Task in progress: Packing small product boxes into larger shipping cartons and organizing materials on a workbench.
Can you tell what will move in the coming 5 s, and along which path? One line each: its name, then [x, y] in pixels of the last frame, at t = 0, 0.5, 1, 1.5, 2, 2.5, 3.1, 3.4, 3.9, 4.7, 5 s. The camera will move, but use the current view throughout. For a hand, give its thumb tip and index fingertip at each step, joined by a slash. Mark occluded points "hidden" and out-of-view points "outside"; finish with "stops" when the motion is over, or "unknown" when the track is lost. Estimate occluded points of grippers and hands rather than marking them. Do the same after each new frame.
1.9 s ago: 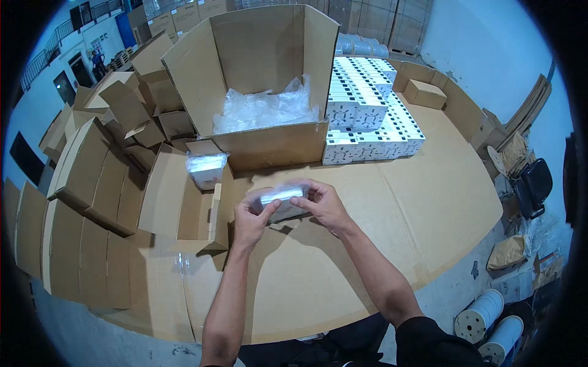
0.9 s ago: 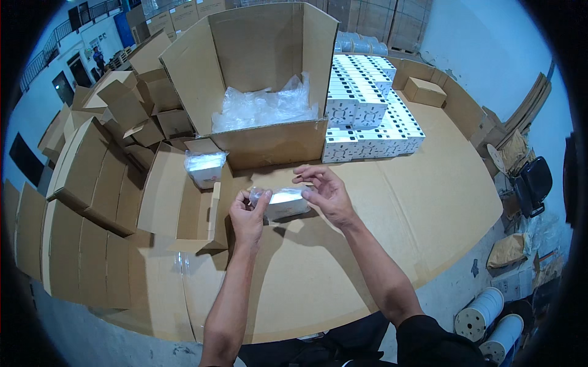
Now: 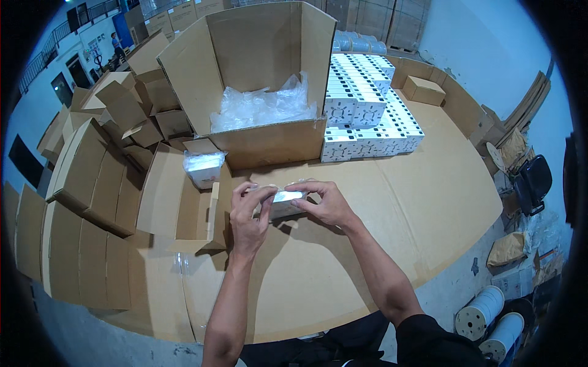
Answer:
small white box wrapped in clear plastic: [286, 204] [283, 202] [281, 204] [231, 165] [203, 170] stops
left hand: [273, 200]/[271, 189] [279, 203]/[274, 190] [281, 213]/[273, 196] [279, 294]/[261, 268] [278, 306]/[262, 282] [277, 306]/[263, 282] [276, 305]/[263, 282] [286, 294]/[273, 270] [307, 227]/[300, 202] [301, 216]/[298, 194] [304, 211]/[301, 189]
right hand: [296, 203]/[287, 189] [296, 200]/[291, 185] [297, 205]/[290, 194] [261, 167]/[258, 152] [225, 161]/[223, 151] [219, 169]/[217, 160] [219, 174]/[212, 165] [215, 174]/[218, 168] [312, 168]/[309, 158] [394, 86]/[393, 74] [390, 82]/[390, 69]

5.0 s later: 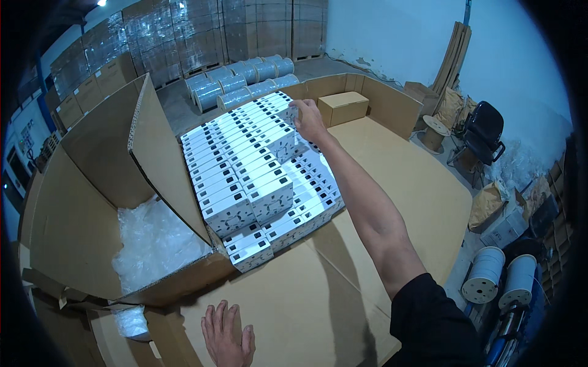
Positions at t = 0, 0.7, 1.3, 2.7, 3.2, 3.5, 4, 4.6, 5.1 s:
small white product box: [288, 115] [304, 113] [309, 231] [215, 326] [212, 334] stops
clear plastic bag: hidden hidden hidden hidden hidden hidden hidden [164, 205] [122, 184]
left hand: [248, 328]/[235, 308] [248, 327]/[235, 309] [244, 332]/[231, 318] [213, 324]/[201, 311] [212, 329]/[184, 313] [174, 320]/[165, 311] [159, 199]/[156, 198] [157, 210]/[155, 207] [111, 188]/[115, 187]
right hand: [296, 120]/[291, 104] [313, 115]/[308, 103] [323, 220]/[317, 204] [242, 310]/[236, 293] [256, 302]/[240, 284] [260, 300]/[246, 288] [260, 304]/[249, 293] [261, 305]/[250, 294] [257, 301]/[249, 292]

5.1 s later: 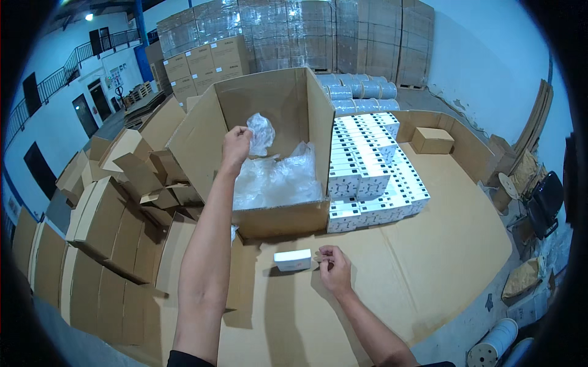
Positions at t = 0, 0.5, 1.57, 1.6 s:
clear plastic bag: [260, 134] [287, 252] [307, 282] [308, 281]
left hand: [250, 133]/[251, 133] [273, 254]/[278, 250] [280, 273]/[285, 282] [280, 273]/[286, 283]
right hand: [327, 260]/[324, 250] [328, 260]/[324, 260] [326, 266]/[327, 264] [328, 265]/[329, 263]

